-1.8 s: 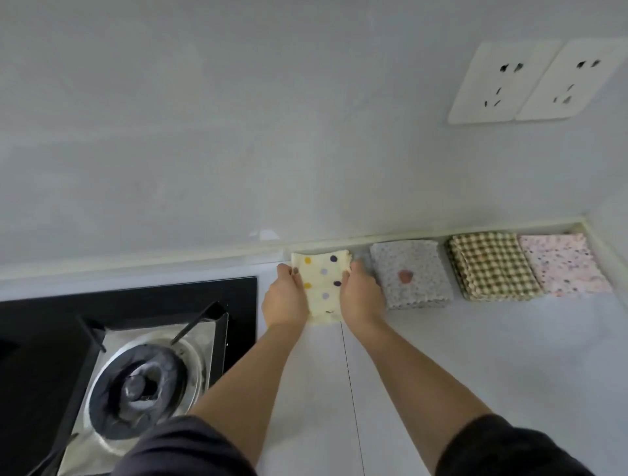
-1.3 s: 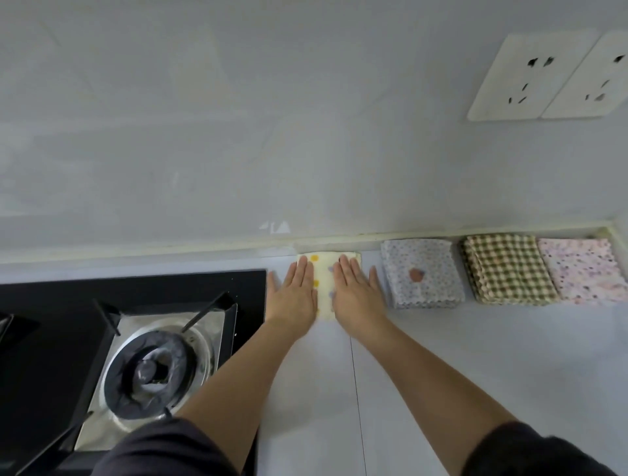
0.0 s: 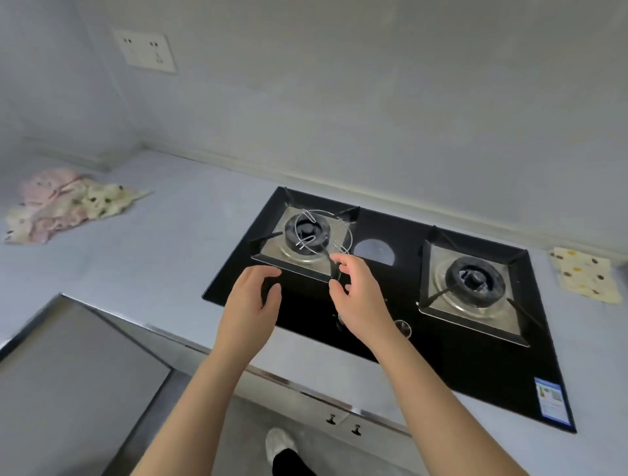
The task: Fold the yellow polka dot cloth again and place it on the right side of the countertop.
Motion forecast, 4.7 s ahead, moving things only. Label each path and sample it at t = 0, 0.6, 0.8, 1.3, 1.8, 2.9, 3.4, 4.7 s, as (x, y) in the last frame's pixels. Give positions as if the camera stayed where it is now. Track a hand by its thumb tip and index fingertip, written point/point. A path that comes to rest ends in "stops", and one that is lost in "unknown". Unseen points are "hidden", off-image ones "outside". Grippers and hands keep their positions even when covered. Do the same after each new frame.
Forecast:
yellow polka dot cloth: (108, 199) (108, 199) (108, 199) (112, 199) (137, 231) (137, 222) (143, 238) (150, 235)
left hand: (277, 284)/(281, 269) (100, 228)/(109, 224) (85, 213)/(91, 207) (96, 212)/(94, 208) (104, 227)/(119, 221) (114, 231)/(111, 227) (115, 231)/(123, 228) (111, 231)/(118, 231)
right hand: (331, 279)/(328, 253) (148, 222)/(148, 210) (122, 213)/(123, 204) (133, 199)/(134, 198) (157, 229)/(153, 230) (169, 235)/(162, 219) (169, 244)/(151, 230) (167, 240)/(170, 234)

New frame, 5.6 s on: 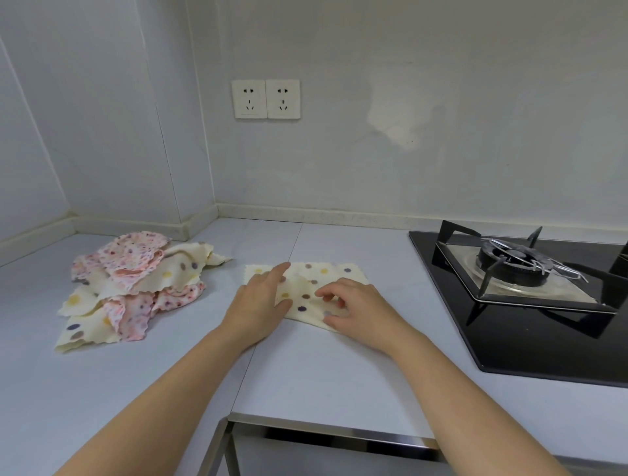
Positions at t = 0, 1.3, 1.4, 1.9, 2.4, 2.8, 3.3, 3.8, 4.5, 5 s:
yellow polka dot cloth: (307, 289) (321, 298) (323, 310) (323, 305) (315, 302) (323, 305) (310, 303) (348, 306) (332, 283) (331, 288)
left hand: (288, 297)/(287, 264) (269, 278)/(261, 290) (268, 291)/(261, 296) (259, 272)/(259, 282) (247, 273)/(244, 273) (296, 283)/(293, 266) (301, 303)/(286, 276) (292, 277)/(291, 280) (315, 283)/(312, 288) (305, 281)/(308, 293)
right hand: (323, 312)/(313, 292) (372, 285)/(367, 271) (370, 294)/(364, 283) (385, 267)/(374, 250) (373, 268)/(367, 246) (352, 279)/(352, 267) (329, 302)/(328, 281) (367, 280)/(351, 270) (340, 301)/(332, 300) (348, 280)/(347, 293)

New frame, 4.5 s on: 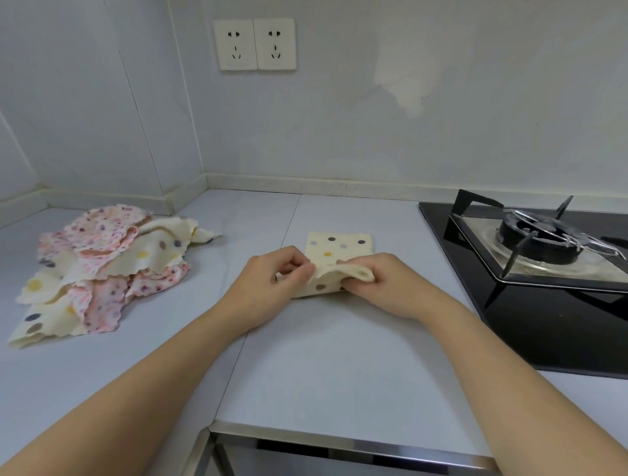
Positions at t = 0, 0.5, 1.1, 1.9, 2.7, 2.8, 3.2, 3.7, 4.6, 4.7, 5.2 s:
yellow polka dot cloth: (334, 263) (333, 269) (322, 292) (317, 320) (317, 314) (316, 314) (317, 314) (285, 284) (316, 301) (305, 292) (331, 271)
left hand: (314, 264)/(311, 270) (303, 261)/(307, 274) (283, 277)/(283, 252) (302, 283)/(300, 274) (310, 271)/(315, 261) (309, 273)/(311, 264) (313, 265)/(308, 266) (292, 229)/(276, 226) (309, 239)/(296, 259) (291, 234)/(280, 254) (297, 244)/(298, 241)
right hand: (343, 283)/(335, 283) (353, 260)/(351, 274) (346, 273)/(364, 280) (325, 286)/(331, 284) (330, 268)/(332, 267) (329, 269)/(331, 267) (328, 268)/(332, 267) (326, 273)/(336, 273) (328, 241)/(326, 250) (323, 258)/(327, 272) (348, 240)/(351, 232)

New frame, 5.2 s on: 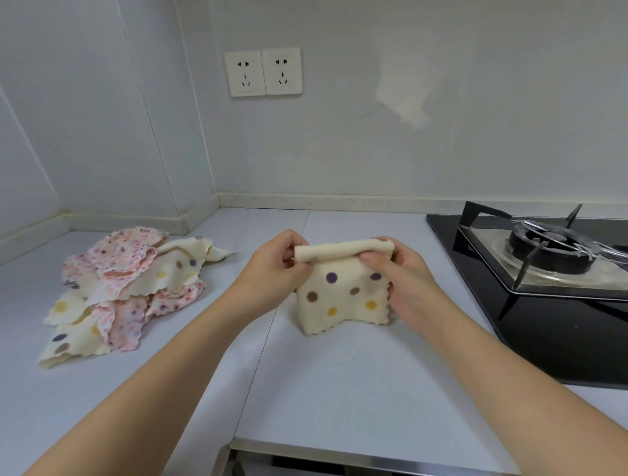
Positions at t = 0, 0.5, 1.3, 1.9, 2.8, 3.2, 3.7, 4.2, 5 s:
yellow polka dot cloth: (342, 287) (348, 289) (354, 280) (349, 301) (413, 73) outside outside outside hidden
left hand: (309, 262)/(310, 258) (333, 272)/(334, 229) (310, 269)/(316, 265) (329, 305)/(310, 302) (370, 131)/(373, 118) outside outside outside outside
right hand: (358, 256)/(361, 249) (354, 255)/(347, 251) (351, 265)/(359, 261) (348, 254)/(358, 257) (386, 78)/(390, 80) outside outside outside outside

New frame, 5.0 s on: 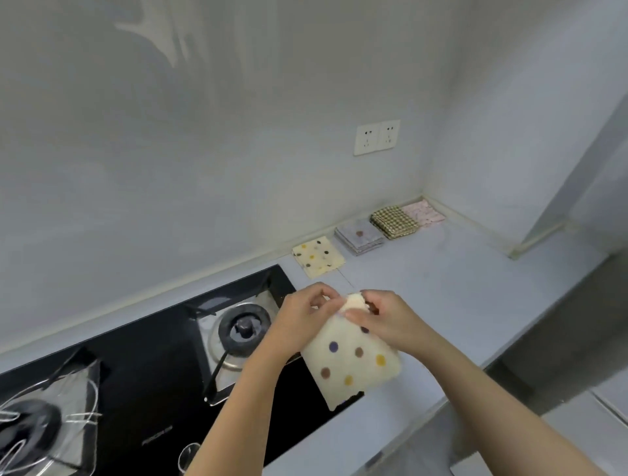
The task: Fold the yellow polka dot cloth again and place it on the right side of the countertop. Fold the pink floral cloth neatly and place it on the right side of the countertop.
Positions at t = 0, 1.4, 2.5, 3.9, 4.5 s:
yellow polka dot cloth: (348, 353) (323, 242) (325, 260) hidden hidden
left hand: (343, 299)/(343, 303) (296, 246)/(296, 250) (262, 402)/(267, 388) outside outside
right hand: (346, 311)/(355, 319) (321, 240)/(323, 236) (297, 364)/(281, 357) outside outside

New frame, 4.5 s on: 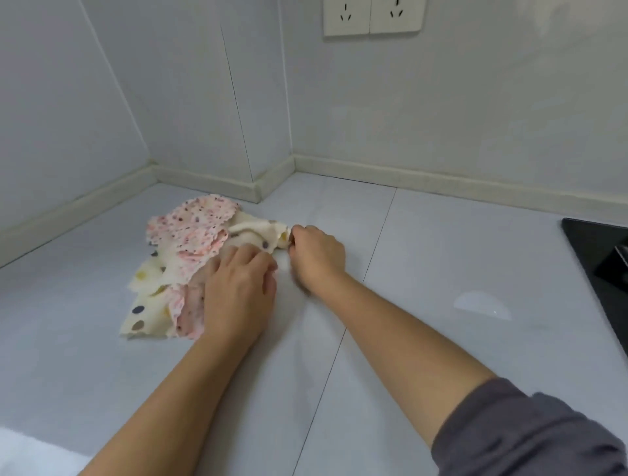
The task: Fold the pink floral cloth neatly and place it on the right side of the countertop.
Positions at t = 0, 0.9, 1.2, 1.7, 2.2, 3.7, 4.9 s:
pink floral cloth: (196, 231) (358, 297) (420, 304) (473, 333) (423, 330) (449, 411) (440, 347)
left hand: (262, 272)/(267, 270) (343, 296)/(360, 307) (365, 282)/(389, 283) (433, 328)/(414, 332) (357, 315)/(372, 272) (425, 377)/(413, 372) (417, 349)/(392, 290)
right hand: (300, 242)/(297, 241) (394, 300)/(386, 287) (501, 292)/(493, 301) (528, 296)/(499, 301) (520, 292)/(548, 262) (517, 305)/(503, 292) (493, 320)/(505, 294)

